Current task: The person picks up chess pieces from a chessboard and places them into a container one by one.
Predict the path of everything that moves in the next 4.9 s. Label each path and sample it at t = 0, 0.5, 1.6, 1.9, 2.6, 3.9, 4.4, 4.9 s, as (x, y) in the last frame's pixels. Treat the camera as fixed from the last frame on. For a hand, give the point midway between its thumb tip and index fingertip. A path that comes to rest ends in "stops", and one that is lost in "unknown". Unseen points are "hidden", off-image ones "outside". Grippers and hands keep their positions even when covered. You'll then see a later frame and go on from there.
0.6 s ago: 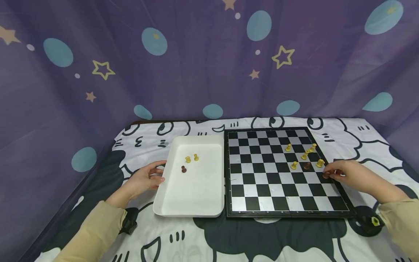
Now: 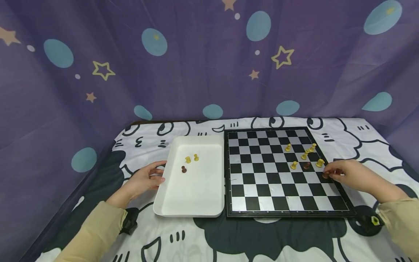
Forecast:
dark brown chess piece: (325, 175) (326, 174) (287, 167) (271, 164) (233, 155) (190, 161) (191, 164) (190, 167)
right hand: (321, 176) (322, 176) (282, 167) (267, 165) (229, 156) (186, 160) (186, 163) (186, 167)

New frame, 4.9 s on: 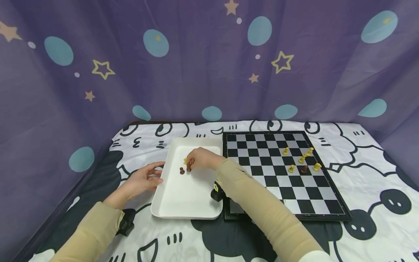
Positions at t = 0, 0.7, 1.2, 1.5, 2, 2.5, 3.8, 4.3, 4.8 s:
right hand: (185, 168) (185, 170) (183, 168) (183, 163) (182, 162) (188, 170) (242, 173) (265, 165) (286, 154)

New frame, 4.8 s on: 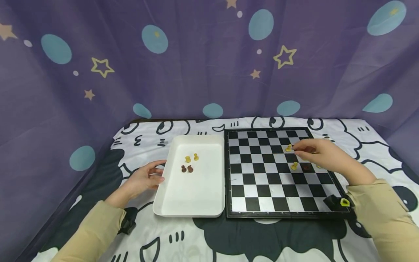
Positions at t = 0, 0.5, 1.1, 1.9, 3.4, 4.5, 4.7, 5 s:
short yellow chess piece: (319, 166) (319, 166) (319, 166) (321, 164) (322, 159) (290, 156) (279, 155) (258, 153)
right hand: (288, 152) (311, 151) (318, 163) (315, 164) (317, 160) (285, 156) (274, 156) (252, 154)

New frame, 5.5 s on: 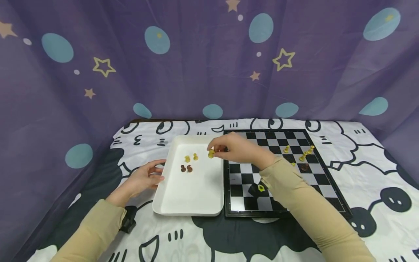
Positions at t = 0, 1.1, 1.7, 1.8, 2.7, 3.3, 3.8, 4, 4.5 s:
short yellow chess piece: (211, 154) (176, 174) (179, 180) stops
right hand: (206, 154) (170, 175) (172, 182) (172, 182) (173, 181) (169, 178) (171, 174) (173, 175) (183, 183)

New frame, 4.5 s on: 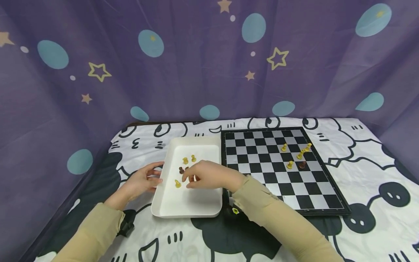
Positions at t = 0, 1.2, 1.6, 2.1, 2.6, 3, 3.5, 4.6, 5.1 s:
right hand: (180, 185) (225, 175) (260, 150) (294, 138) (304, 143) stops

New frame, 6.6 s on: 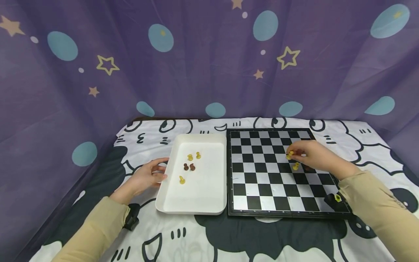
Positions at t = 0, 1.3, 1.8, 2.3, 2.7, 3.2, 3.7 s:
tall yellow chess piece: (290, 155) (220, 153) (197, 162) (194, 162) (187, 159) (187, 168) (190, 176)
right hand: (284, 156) (215, 156) (190, 164) (187, 163) (181, 162) (182, 171) (186, 179)

